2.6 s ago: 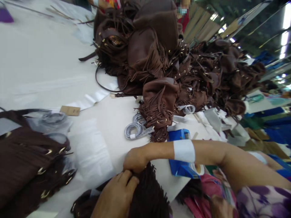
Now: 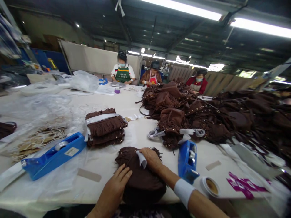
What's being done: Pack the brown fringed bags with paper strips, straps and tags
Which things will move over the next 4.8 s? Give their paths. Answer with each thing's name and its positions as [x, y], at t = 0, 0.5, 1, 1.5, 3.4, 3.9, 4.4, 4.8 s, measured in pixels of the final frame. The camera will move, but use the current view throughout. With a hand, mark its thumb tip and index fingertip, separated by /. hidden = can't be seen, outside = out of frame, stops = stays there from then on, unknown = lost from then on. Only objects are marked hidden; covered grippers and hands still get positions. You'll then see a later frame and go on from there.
brown fringed bag: [140, 176] [136, 169] [137, 166] [137, 163] [139, 153] [139, 151] [141, 153] [141, 166]
long white paper strip: [131, 134] [132, 138] [132, 140] [136, 143] [142, 133] [142, 133] [143, 131] [140, 131]
left hand: [116, 186]/[131, 174] [123, 146]/[131, 143] [126, 150]/[137, 146] [134, 154]/[142, 145] [130, 139]/[135, 134] [134, 126]/[134, 122] [141, 140]/[145, 133] [139, 134]/[139, 129]
right hand: [141, 155]/[140, 155] [138, 157]/[138, 146] [141, 159]/[140, 155] [140, 160]/[139, 157] [144, 150]/[141, 150] [144, 147]/[143, 148] [143, 145]/[142, 146] [143, 145]/[141, 144]

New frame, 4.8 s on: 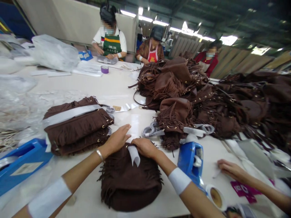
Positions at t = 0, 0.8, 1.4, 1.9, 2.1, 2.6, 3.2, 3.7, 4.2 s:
brown fringed bag: [131, 177] [129, 172] stops
left hand: [129, 135]/[130, 127] [102, 194]/[109, 176] [65, 200]/[78, 181] [108, 189]/[112, 179] [103, 190]/[111, 182] [71, 185]/[82, 175] [104, 198]/[103, 193] [104, 198]/[102, 190] [101, 195]/[105, 191]
right hand: [135, 147]/[132, 145] [142, 195]/[135, 186] [142, 193]/[134, 186] [140, 191]/[134, 187] [142, 191]/[134, 186] [142, 192]/[134, 184] [123, 183]/[113, 184] [121, 182]/[115, 182] [118, 182]/[117, 177]

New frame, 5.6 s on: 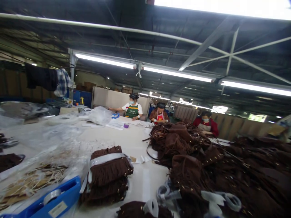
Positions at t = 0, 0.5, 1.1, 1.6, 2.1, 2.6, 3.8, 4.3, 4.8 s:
brown fringed bag: [143, 212] [143, 212] outside outside outside outside outside stops

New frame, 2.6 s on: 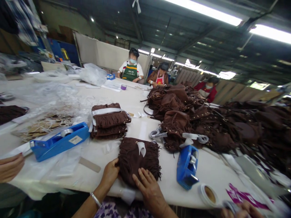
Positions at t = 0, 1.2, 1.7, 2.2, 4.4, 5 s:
stack of paper-banded brown fringed bags: [110, 121] [110, 121] [110, 121] [110, 121] hidden [122, 114]
left hand: [119, 167]/[124, 162] [133, 170]/[138, 158] unknown
right hand: [143, 187]/[133, 176] [140, 182]/[137, 176] [143, 161]/[149, 148] [143, 161]/[150, 148] [133, 109]/[134, 109] [130, 104]/[130, 107]

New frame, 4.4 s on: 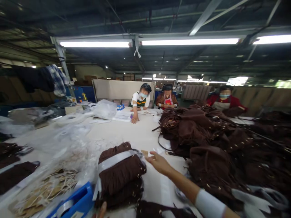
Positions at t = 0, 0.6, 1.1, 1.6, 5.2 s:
stack of paper-banded brown fringed bags: hidden [134, 152] [139, 134] [132, 126] [145, 118]
right hand: [147, 158]/[149, 154] [142, 143]/[143, 145] [143, 142]/[148, 133] [131, 132]/[138, 126] unknown

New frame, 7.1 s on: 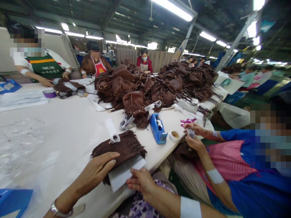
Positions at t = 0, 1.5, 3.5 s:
left hand: [113, 162]/[120, 156] [129, 179]/[134, 163] unknown

